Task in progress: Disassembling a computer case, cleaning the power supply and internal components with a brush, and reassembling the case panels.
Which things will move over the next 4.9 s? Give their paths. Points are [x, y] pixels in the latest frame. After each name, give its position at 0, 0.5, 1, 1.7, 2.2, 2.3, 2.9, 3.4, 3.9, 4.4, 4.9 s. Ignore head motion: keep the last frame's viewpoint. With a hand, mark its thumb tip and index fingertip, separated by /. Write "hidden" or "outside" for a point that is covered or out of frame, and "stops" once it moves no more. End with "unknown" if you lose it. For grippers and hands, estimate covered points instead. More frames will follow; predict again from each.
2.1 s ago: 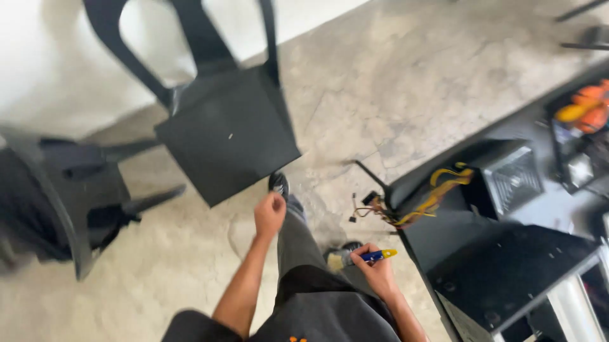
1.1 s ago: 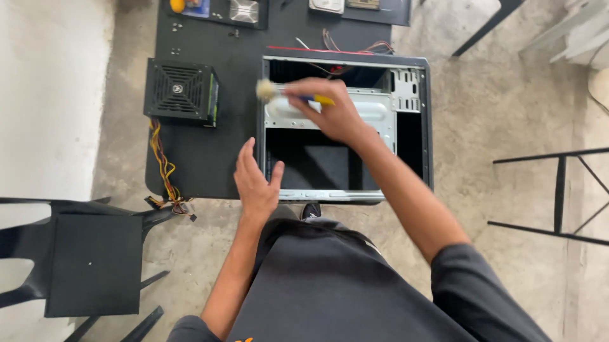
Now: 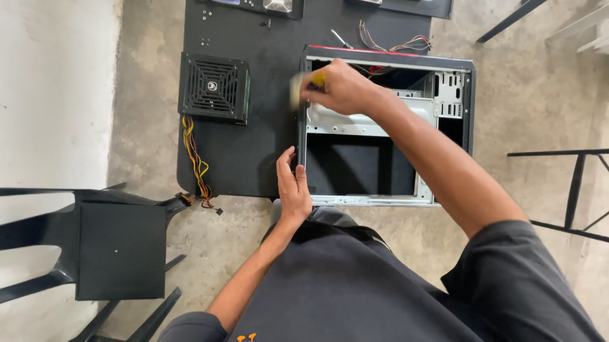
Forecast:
paintbrush with blue and yellow handle: [308, 85] [314, 93] [336, 82] [322, 164] [351, 179] [353, 183] [413, 177] [454, 170] [462, 119] [382, 123] [357, 102]
left hand: [298, 166]/[293, 150] [299, 165]/[297, 150] [299, 165]/[297, 150] [278, 164]/[294, 151] [317, 168]/[308, 154] [314, 167]/[308, 152] [311, 164]/[304, 147] [304, 160]/[296, 144] [302, 159]/[294, 143] stops
right hand: [306, 90]/[310, 94] [312, 75]/[312, 83] [333, 69]/[329, 81] [315, 157]/[314, 165] [344, 175]/[336, 180] [348, 178]/[343, 183] [403, 185]/[403, 186] [447, 172]/[444, 170] [452, 127]/[447, 125] [375, 133]/[373, 127] [342, 113]/[338, 110]

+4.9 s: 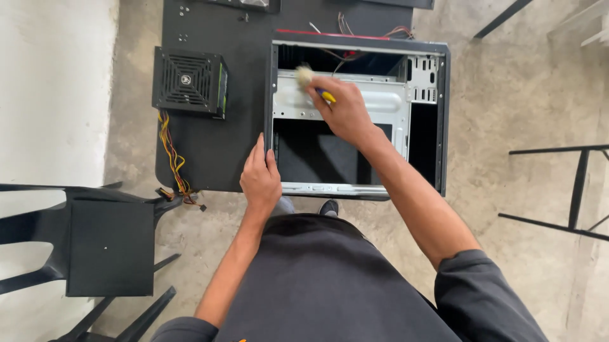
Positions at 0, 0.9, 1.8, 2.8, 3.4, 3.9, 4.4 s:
paintbrush with blue and yellow handle: [317, 88] [379, 24] [451, 72] [454, 64] [461, 99] [467, 78] [465, 147]
right hand: [302, 100]/[297, 97] [369, 19]/[365, 24] [440, 71]/[439, 78] [445, 77]/[443, 76] [453, 100]/[451, 105] [461, 82]/[454, 80] [455, 156]/[449, 154]

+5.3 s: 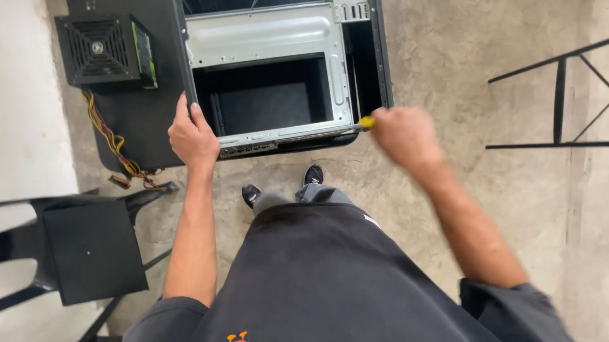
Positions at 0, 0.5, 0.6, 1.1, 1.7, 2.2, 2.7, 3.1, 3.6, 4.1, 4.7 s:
paintbrush with blue and yellow handle: [364, 123] [410, 138] [301, 155] [300, 149] [336, 65] [349, 32] [195, 56] [168, 22] outside outside outside
open computer case: [284, 57] [279, 60] [278, 59] [273, 65] [273, 51] [279, 47] [278, 42] [280, 42] [284, 47] [286, 43] [283, 40]
right hand: [369, 129]/[373, 124] [400, 135]/[393, 133] [304, 161]/[295, 154] [300, 157]/[295, 152] [333, 76]/[329, 77] [334, 31]/[330, 41] [192, 59]/[189, 58] [165, 29]/[174, 36] outside outside outside

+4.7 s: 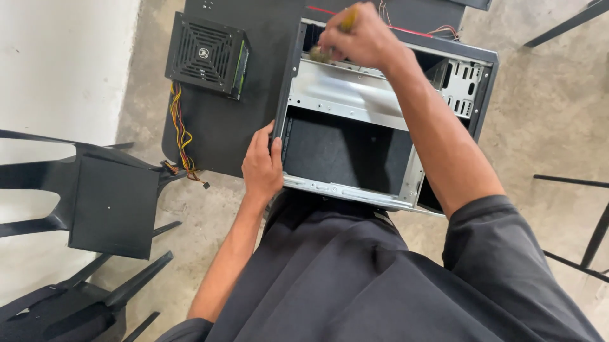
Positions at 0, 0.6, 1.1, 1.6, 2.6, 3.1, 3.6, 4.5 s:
paintbrush with blue and yellow handle: [335, 36] [395, 44] [478, 56] [502, 94] [434, 227] [422, 236] [459, 285] [437, 257]
open computer case: [384, 111] [378, 116] [378, 113] [375, 116] [369, 111] [384, 127] [361, 204] [353, 118]
left hand: [276, 139]/[274, 124] [273, 138]/[272, 124] [273, 137]/[272, 124] [273, 138]/[273, 124] [287, 147]/[267, 124] [277, 167]/[269, 135] [202, 169]/[254, 145] [181, 228]/[190, 214]
right hand: [327, 34]/[325, 49] [394, 27]/[384, 53] [478, 33]/[468, 51] [496, 74]/[489, 87] [436, 184]/[429, 193] [455, 216]/[434, 219] [479, 248]/[478, 279] [471, 233]/[450, 243]

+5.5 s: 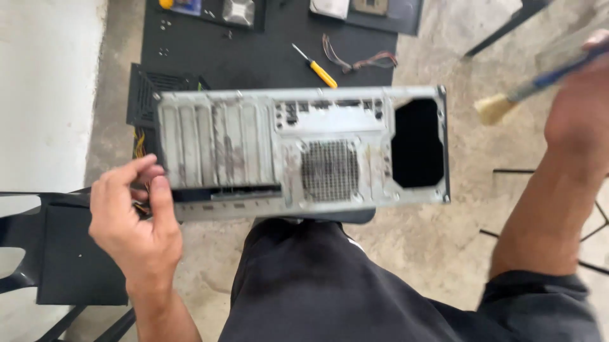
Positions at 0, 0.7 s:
paintbrush with blue and yellow handle: [547, 81] [347, 39]
open computer case: [301, 152] [314, 158]
left hand: [153, 173]/[151, 160] [189, 173]/[169, 147]
right hand: [598, 51]/[595, 61] [377, 35]/[390, 20]

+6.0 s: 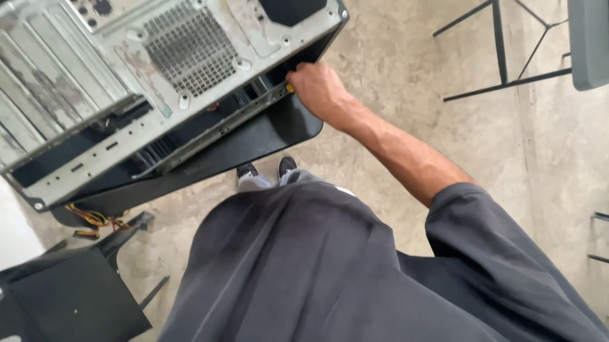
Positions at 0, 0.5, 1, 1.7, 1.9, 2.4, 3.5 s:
right hand: [300, 85]/[293, 86] [289, 87]/[290, 82] [298, 80]/[294, 81] [288, 87]/[289, 89] [288, 88]/[284, 81] [288, 81]/[284, 81] [298, 79]/[300, 79]

